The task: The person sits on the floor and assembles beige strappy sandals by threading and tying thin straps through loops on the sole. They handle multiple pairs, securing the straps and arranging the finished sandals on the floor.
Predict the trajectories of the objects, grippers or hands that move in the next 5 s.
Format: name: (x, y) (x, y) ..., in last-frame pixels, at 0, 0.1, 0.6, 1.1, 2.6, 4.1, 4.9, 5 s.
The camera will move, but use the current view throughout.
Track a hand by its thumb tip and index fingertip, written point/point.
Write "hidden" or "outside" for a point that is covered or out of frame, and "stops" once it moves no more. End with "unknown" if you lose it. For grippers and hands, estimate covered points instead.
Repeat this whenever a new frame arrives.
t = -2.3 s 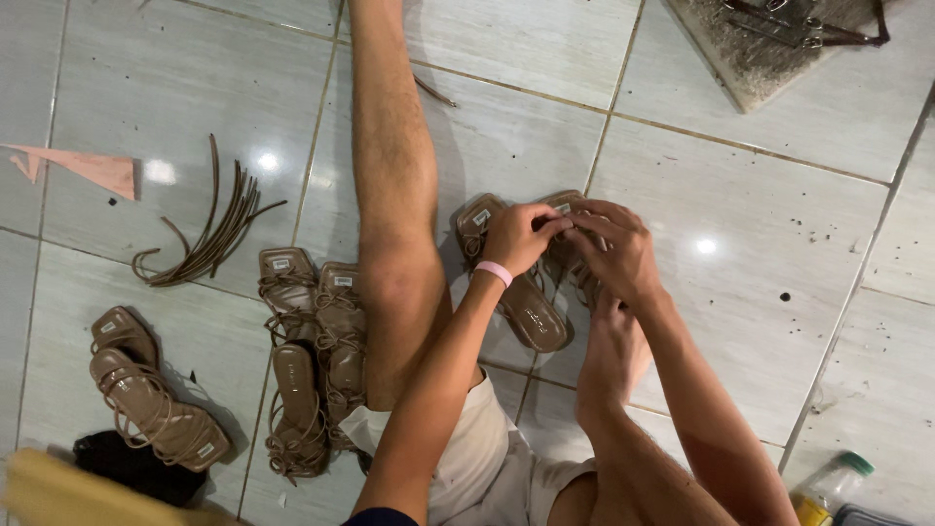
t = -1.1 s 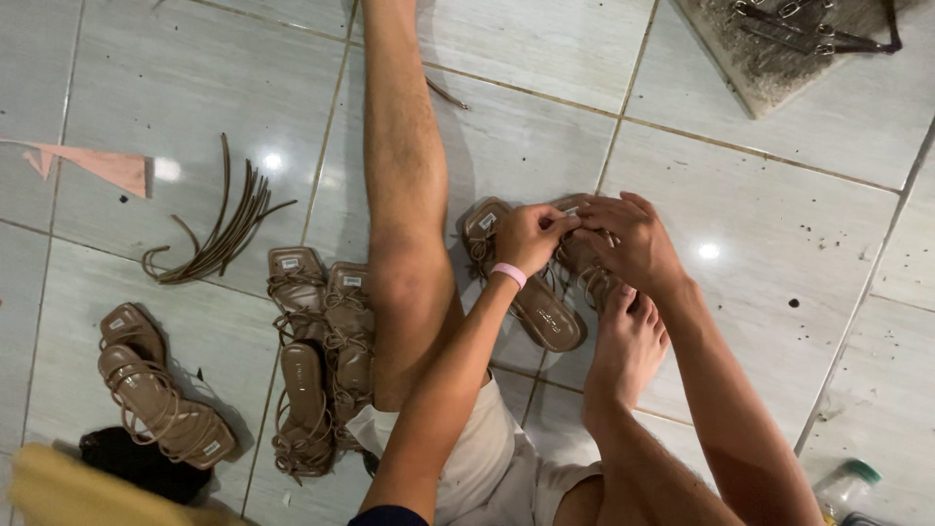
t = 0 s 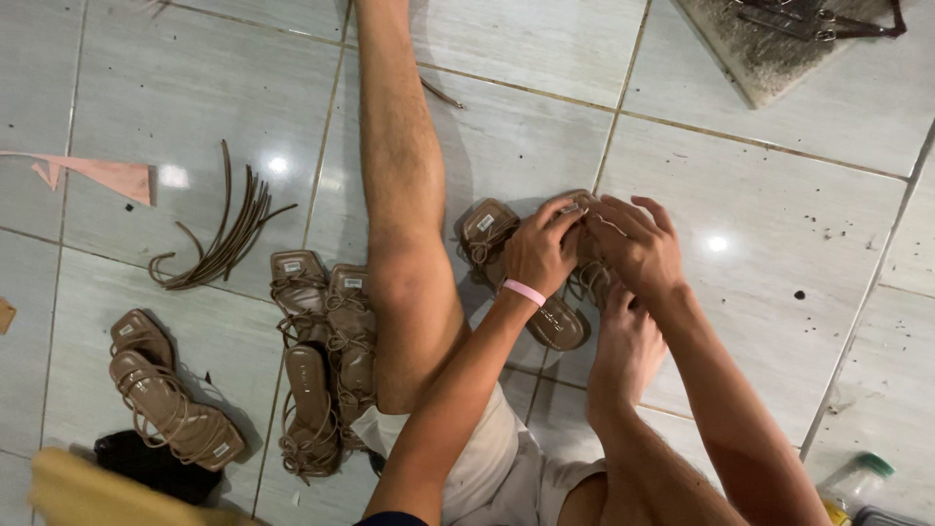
beige strappy sandal: (589, 270) (589, 270) (590, 262) (587, 260) (594, 257) (595, 260) (586, 247) (586, 247)
left hand: (576, 234)/(579, 211) (576, 230)/(579, 213) (580, 230)/(571, 200) (569, 238)/(566, 196) (564, 240)/(560, 186) (583, 228)/(572, 224) (571, 233)/(565, 205) (571, 233)/(564, 204)
right hand: (604, 236)/(594, 225) (599, 233)/(592, 228) (601, 235)/(598, 225) (596, 224)/(601, 203) (603, 218)/(608, 211) (590, 211)/(588, 205) (633, 195)/(622, 189) (629, 197)/(619, 191)

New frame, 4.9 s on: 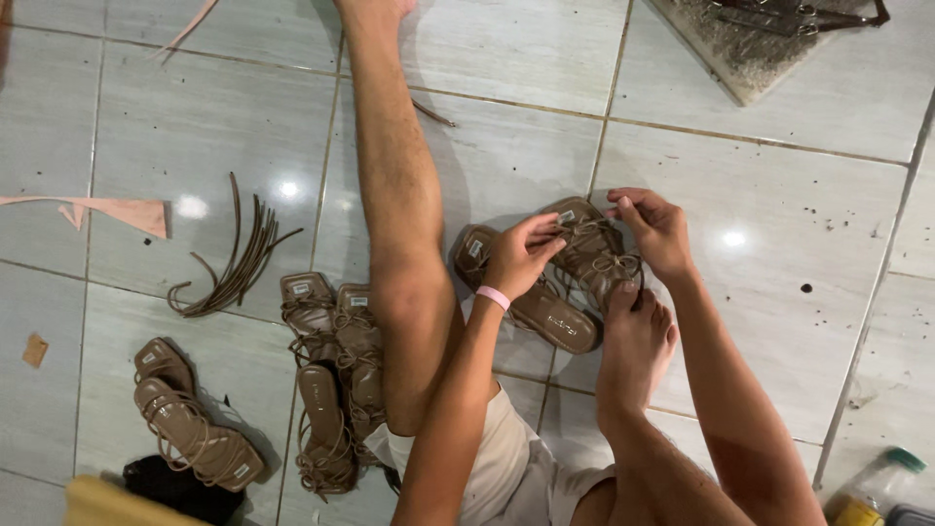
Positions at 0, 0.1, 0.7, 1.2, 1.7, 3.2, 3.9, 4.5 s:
beige strappy sandal: (596, 260) (596, 260) (596, 260) (596, 260) (596, 260) (572, 274) (664, 259) (570, 300)
beige strappy sandal: (197, 437) (197, 437) (197, 437) (197, 437) (222, 414) (186, 418) (282, 393) (280, 398)
beige strappy sandal: (167, 368) (167, 368) (167, 368) (167, 368) (214, 338) (144, 329) (283, 263) (279, 262)
left hand: (563, 242)/(557, 215) (563, 242)/(556, 214) (485, 289)/(487, 274) (374, 401)/(375, 386) (238, 445)/(203, 463) (190, 453)/(137, 460) (277, 443)/(220, 417) (275, 459)/(217, 428)
right hand: (623, 201)/(613, 197) (619, 203)/(610, 198) (654, 188)/(628, 197) (573, 177)/(556, 181) (473, 233)/(475, 212) (538, 211)/(536, 189) (722, 201)/(715, 190) (636, 314)/(640, 303)

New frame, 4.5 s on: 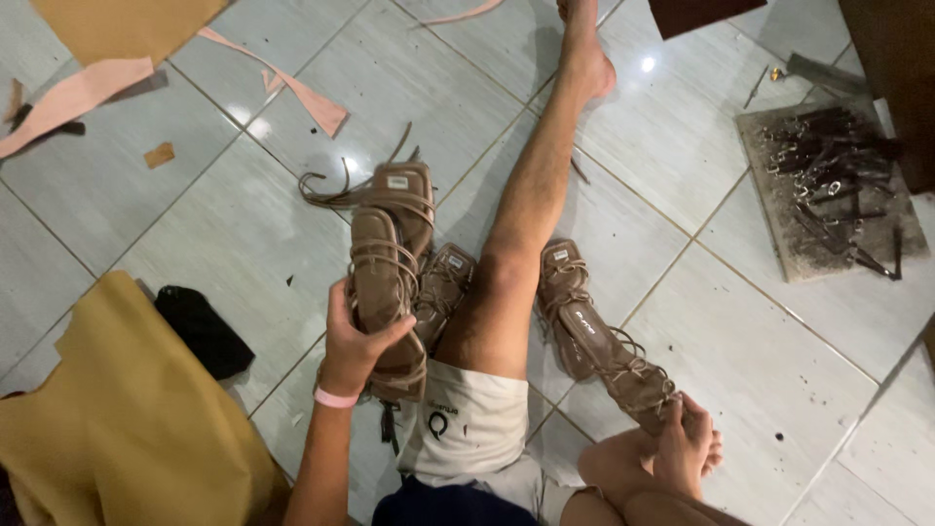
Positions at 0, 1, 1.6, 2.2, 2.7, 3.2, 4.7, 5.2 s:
beige strappy sandal: (621, 365) (559, 356) (585, 372) (726, 338) stops
beige strappy sandal: (567, 300) (567, 300) (587, 283) (749, 259) (757, 253) stops
beige strappy sandal: (384, 297) (420, 304) (462, 318) (595, 337) (606, 352) (475, 324) (310, 277) (310, 277)
beige strappy sandal: (405, 212) (458, 235) (504, 246) (620, 273) (641, 292) (642, 329) (615, 326) (618, 326)
thin beige strap: hidden hidden hidden hidden hidden hidden (362, 165) (389, 185)
thin beige strap: hidden hidden hidden hidden hidden hidden (385, 183) (411, 181)
left hand: (409, 318)/(372, 272) (451, 330)/(413, 274) (488, 347)/(445, 288) (619, 353)/(573, 307) (619, 403)/(591, 336) (452, 329)/(456, 307) (356, 201)/(351, 194) (388, 201)/(387, 189)
right hand: (670, 404)/(673, 399) (579, 308)/(573, 281) (568, 333)/(609, 299) (730, 289)/(778, 264) (658, 294)/(670, 274) (675, 292)/(670, 280) (631, 293)/(640, 288) (630, 295)/(640, 288)

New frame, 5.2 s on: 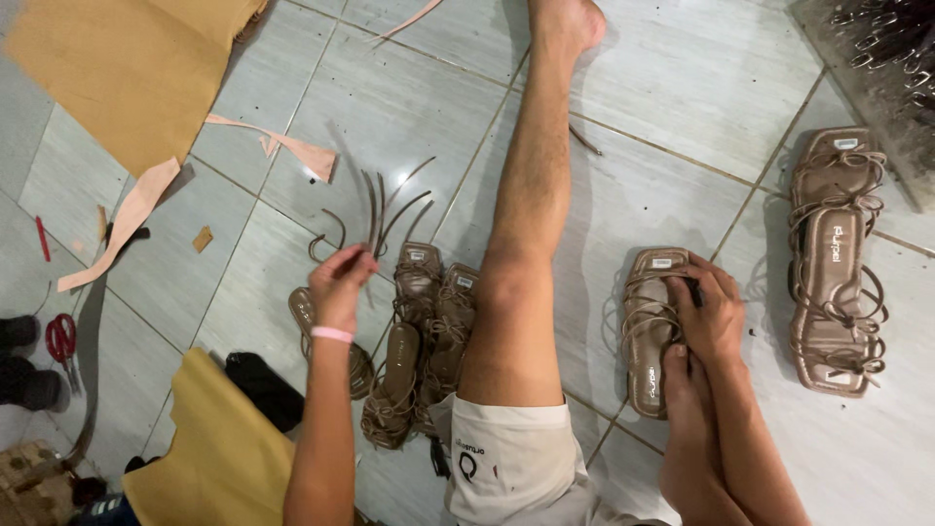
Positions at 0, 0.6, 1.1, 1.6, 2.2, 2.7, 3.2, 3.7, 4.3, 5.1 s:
beige strappy sandal: (656, 330) (722, 281) stops
thin beige strap: (365, 241) (635, 290) (663, 327) (658, 333) (642, 360) (629, 278) (659, 317) (662, 318) (693, 341) (719, 246)
thin beige strap: (389, 226) (663, 310) (678, 312) (672, 318) (694, 332) (901, 293) (925, 318) stops
left hand: (368, 258)/(365, 245) (626, 355)/(629, 342) (640, 385)/(639, 375) (642, 380)/(640, 370) (618, 355)/(617, 346) (613, 286)/(612, 264) (635, 294)/(638, 270) (636, 274)/(642, 258) (673, 324)/(662, 265) (653, 320)/(672, 302)
right hand: (673, 281)/(685, 269) (680, 309)/(672, 298) (670, 316)/(663, 311) (664, 317)/(660, 315) (718, 309)/(709, 306) outside (706, 358)/(690, 341) (762, 367)/(745, 348) (688, 382)/(684, 370) (675, 287)/(679, 293)

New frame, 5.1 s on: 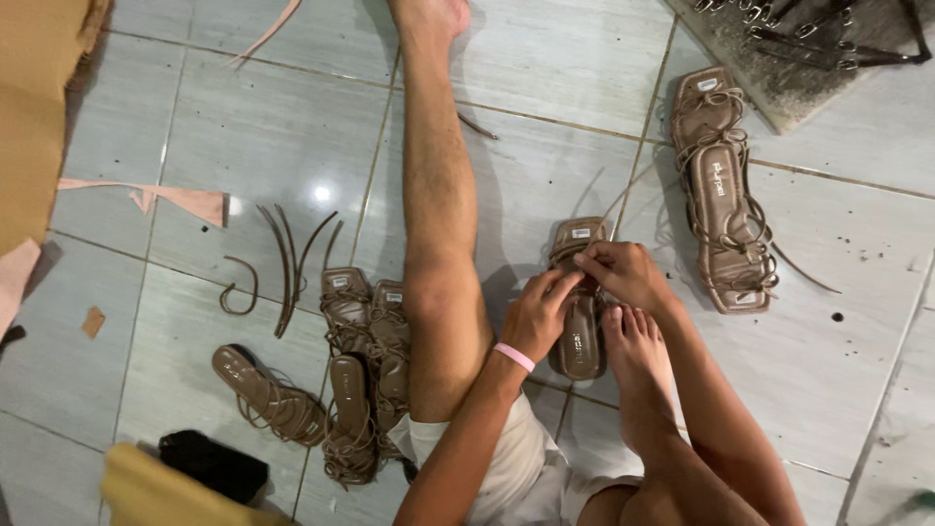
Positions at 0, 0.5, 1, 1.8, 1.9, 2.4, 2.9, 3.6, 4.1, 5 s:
thin beige strap: (611, 212) (600, 216) (600, 236) (632, 236) (642, 228) (614, 222) (617, 234) (620, 276) (626, 288) (652, 281)
left hand: (566, 298)/(578, 277) (568, 312)/(587, 301) (594, 318)/(602, 304) (615, 294)/(623, 283) (610, 293)/(618, 283) (613, 287)/(615, 283) (617, 313)/(632, 306) (608, 286)/(613, 282) stops
right hand: (580, 259)/(586, 263) (578, 264)/(584, 270) (588, 268)/(591, 264) (625, 255)/(621, 248) (628, 248)/(628, 245) (606, 250)/(609, 246) (619, 259)/(611, 250) (626, 277)/(616, 267) (630, 278)/(622, 269) (640, 291)/(629, 279)

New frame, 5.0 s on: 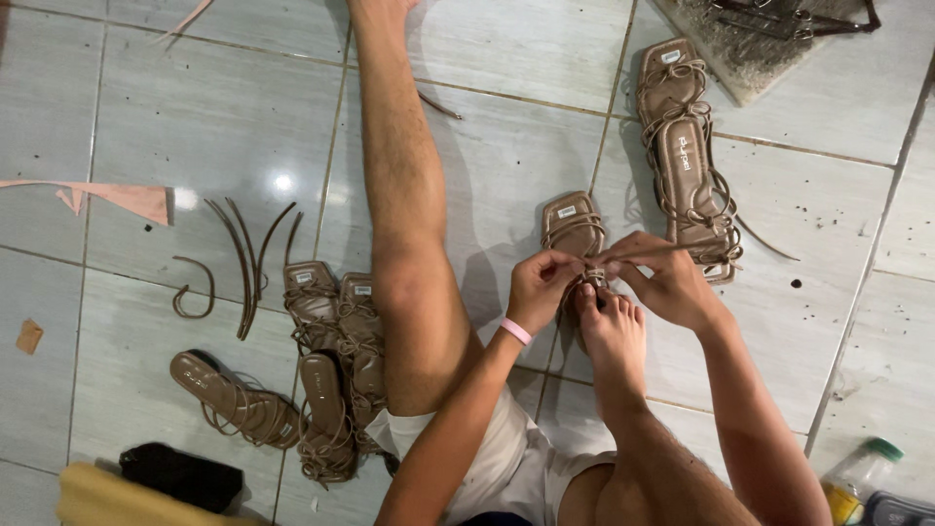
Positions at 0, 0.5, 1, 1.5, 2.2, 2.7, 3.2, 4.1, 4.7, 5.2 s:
thin beige strap: (621, 259) (631, 298) (600, 294) (585, 285) (584, 280) (588, 277) (593, 276) (632, 289) stops
right hand: (611, 270)/(600, 259) (637, 290)/(615, 295) (638, 354)/(637, 344) (580, 315)/(573, 304) (584, 308)/(576, 294) (604, 289)/(614, 259) (628, 276)/(624, 281) (658, 312)/(649, 289) (635, 294)/(626, 281) (638, 290)/(626, 283)

